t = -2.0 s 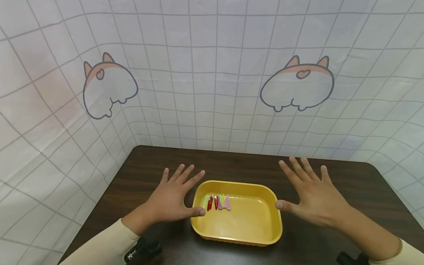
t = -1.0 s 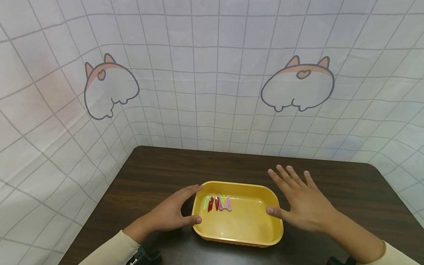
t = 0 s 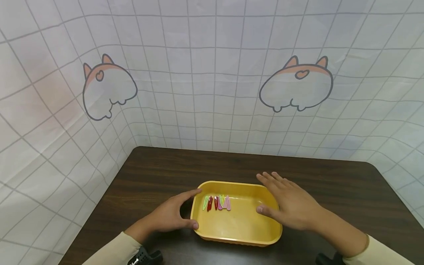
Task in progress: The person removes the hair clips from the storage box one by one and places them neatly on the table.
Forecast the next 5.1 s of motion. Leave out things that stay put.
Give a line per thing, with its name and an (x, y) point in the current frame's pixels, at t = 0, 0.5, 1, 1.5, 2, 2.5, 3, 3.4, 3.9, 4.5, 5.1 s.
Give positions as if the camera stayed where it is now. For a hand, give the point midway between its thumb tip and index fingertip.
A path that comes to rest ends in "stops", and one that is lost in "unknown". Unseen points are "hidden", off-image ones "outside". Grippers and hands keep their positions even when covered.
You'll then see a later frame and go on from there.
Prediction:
right hand: (255, 188) (247, 191) (241, 194) (238, 195) (234, 196) (230, 198) (228, 199) stops

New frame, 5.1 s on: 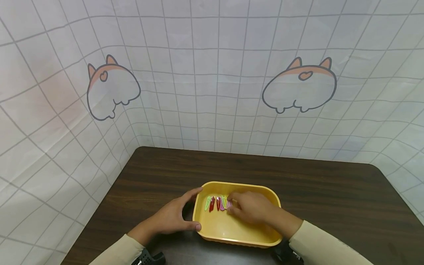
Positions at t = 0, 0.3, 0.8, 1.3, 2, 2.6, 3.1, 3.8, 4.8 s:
pink hair clip: (230, 204) (230, 204) (230, 204) (230, 204) (230, 203) (230, 205) (230, 205) (232, 201) (243, 194)
right hand: (227, 201) (226, 201) (226, 203) (226, 202) (226, 201) (227, 203) (228, 205) (230, 200) (240, 193)

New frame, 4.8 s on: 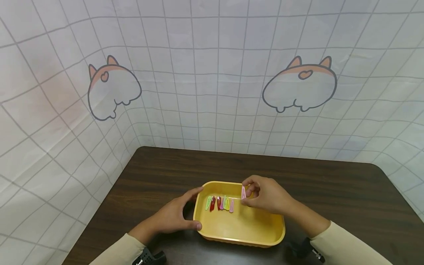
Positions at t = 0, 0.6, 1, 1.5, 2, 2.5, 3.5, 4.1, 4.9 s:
pink hair clip: (243, 193) (253, 189) (260, 189) (267, 190) (274, 191) (283, 193) (292, 201) (290, 207) (288, 211)
right hand: (240, 193) (250, 189) (256, 189) (264, 190) (271, 191) (278, 192) (288, 200) (286, 205) (283, 209)

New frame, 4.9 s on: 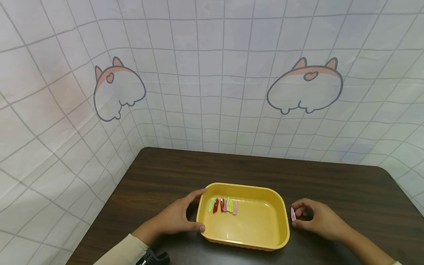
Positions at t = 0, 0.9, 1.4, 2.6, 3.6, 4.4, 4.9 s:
right hand: (288, 212) (287, 215) (286, 214) (279, 198) (261, 199) (251, 202) (245, 204)

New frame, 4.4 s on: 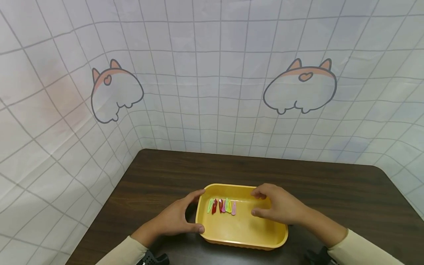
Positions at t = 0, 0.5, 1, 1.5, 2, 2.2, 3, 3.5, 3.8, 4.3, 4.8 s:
pink hair clip: (234, 208) (234, 208) (234, 208) (234, 208) (234, 208) (234, 208) (234, 207) (234, 207) (235, 206) (239, 204) (246, 200)
right hand: (249, 201) (244, 203) (238, 205) (235, 205) (233, 205) (232, 205) (232, 205) (232, 206) (233, 205) (238, 201) (244, 199)

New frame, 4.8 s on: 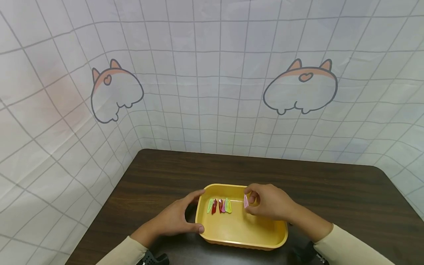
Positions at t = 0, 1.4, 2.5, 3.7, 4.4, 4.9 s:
pink hair clip: (246, 201) (274, 200) (292, 204) (295, 213) (294, 215) (294, 217)
right hand: (243, 199) (270, 197) (287, 202) (289, 211) (289, 214) (288, 215)

